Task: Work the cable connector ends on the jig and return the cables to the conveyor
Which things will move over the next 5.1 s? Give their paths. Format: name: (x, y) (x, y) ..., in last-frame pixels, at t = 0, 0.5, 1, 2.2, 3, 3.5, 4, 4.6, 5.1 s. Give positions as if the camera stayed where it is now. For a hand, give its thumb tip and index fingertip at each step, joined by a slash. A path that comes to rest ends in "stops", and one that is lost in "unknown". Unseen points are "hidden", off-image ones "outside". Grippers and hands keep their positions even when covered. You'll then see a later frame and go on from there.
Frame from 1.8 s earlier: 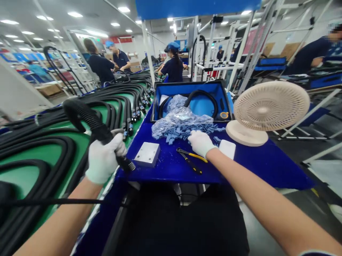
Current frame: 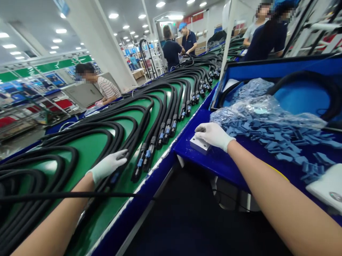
black hose cable with connector end: hidden (98, 161) (155, 114) (170, 132) (176, 129) (175, 128) (176, 140) (189, 125) (181, 77)
yellow and black pliers: (275, 171) (275, 171) (275, 171) hidden (212, 141) (229, 151) (246, 161) stops
left hand: (128, 157)/(128, 150) (97, 169)/(95, 169) (164, 124)/(163, 122) (217, 135)/(219, 132) (231, 130)/(228, 126) (231, 129)/(230, 127) (227, 156)/(234, 153) (211, 138)/(214, 144) (203, 103)/(199, 99)
right hand: (198, 134)/(196, 133) (196, 136)/(194, 134) (183, 160)/(180, 157) (234, 164)/(219, 154) (225, 156)/(222, 155) (237, 164)/(239, 144) (230, 165)/(230, 144) (230, 161)/(236, 148) (284, 156)/(286, 154)

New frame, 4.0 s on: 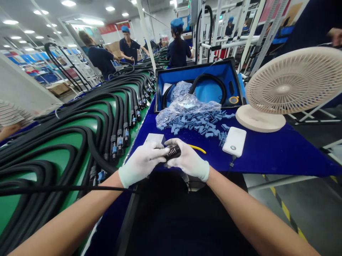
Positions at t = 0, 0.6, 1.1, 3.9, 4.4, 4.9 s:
black hose cable with connector end: (107, 167) (118, 145) (91, 97) hidden hidden hidden
black hose cable with connector end: hidden hidden hidden outside (72, 142) (107, 162)
yellow and black pliers: (196, 149) (196, 149) (196, 149) (196, 149) (196, 149) (184, 146)
left hand: (166, 158)/(171, 152) (147, 148)/(155, 151) (130, 117)/(127, 113) (22, 170)/(31, 167) (93, 151)/(92, 146) (149, 156)/(152, 151)
right hand: (170, 164)/(166, 145) (167, 161)/(169, 148) (207, 137)/(208, 135) (104, 216)/(99, 186) (147, 183)/(140, 167) (185, 156)/(190, 154)

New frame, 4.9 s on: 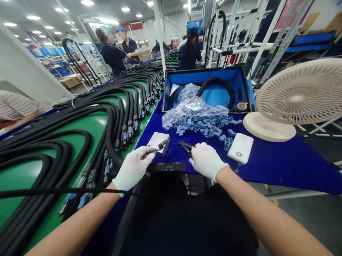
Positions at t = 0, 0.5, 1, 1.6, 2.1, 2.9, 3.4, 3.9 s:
black hose cable with connector end: (114, 156) (119, 145) (119, 145) (125, 146) (124, 140) (126, 156) (129, 141) hidden
yellow and black pliers: (188, 148) (171, 153) (172, 156) (174, 155) (183, 154) (199, 152) stops
left hand: (154, 154)/(157, 150) (157, 143)/(159, 138) (159, 147)/(162, 141) (167, 138)/(169, 134) (166, 132)/(164, 126) (178, 163)/(181, 137) (145, 142)/(150, 142) unknown
right hand: (189, 158)/(194, 156) (177, 162)/(164, 161) (176, 164)/(170, 163) (175, 159)/(172, 156) (183, 164)/(182, 143) (180, 170)/(181, 155) (185, 174)/(184, 161) (213, 141)/(209, 138)

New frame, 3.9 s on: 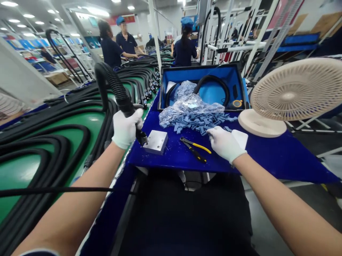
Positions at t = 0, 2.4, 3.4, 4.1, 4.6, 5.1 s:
black hose cable with connector end: hidden outside (105, 158) (103, 151) (106, 152) (111, 150)
yellow and black pliers: (195, 149) (195, 149) (189, 146) (171, 151) stops
right hand: (212, 138)/(208, 135) (142, 152)/(139, 149) (194, 153)/(196, 151) (177, 159)/(164, 160) (178, 159)/(172, 152) (177, 157)/(173, 156)

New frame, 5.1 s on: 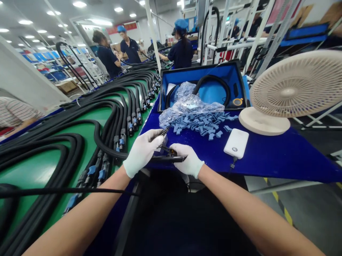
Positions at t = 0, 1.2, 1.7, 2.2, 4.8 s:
black hose cable with connector end: (110, 152) (110, 166) (118, 144) (109, 85) hidden
yellow and black pliers: (171, 151) (194, 148) stops
left hand: (165, 137)/(165, 133) (176, 160)/(176, 132) (140, 144)/(143, 145) (141, 116)/(140, 114) outside
right hand: (174, 158)/(171, 157) (179, 168)/(179, 154) (178, 172)/(174, 163) (220, 135)/(219, 131) (108, 194)/(102, 171)

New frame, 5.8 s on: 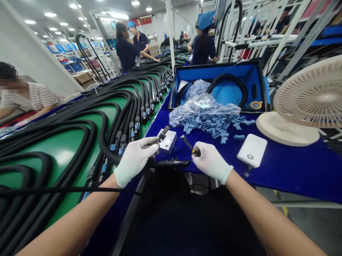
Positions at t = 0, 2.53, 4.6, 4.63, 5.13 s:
black hose cable with connector end: (109, 154) (117, 150) (116, 76) (116, 75) (142, 86)
yellow and black pliers: (193, 149) (181, 145) (201, 155) stops
left hand: (160, 145)/(160, 140) (176, 129)/(175, 125) (152, 110)/(151, 109) (152, 110)/(151, 109) (159, 116)/(158, 115)
right hand: (196, 155)/(194, 156) (182, 151)/(182, 153) (221, 140)/(223, 139) (221, 140)/(222, 140) (190, 138)/(187, 134)

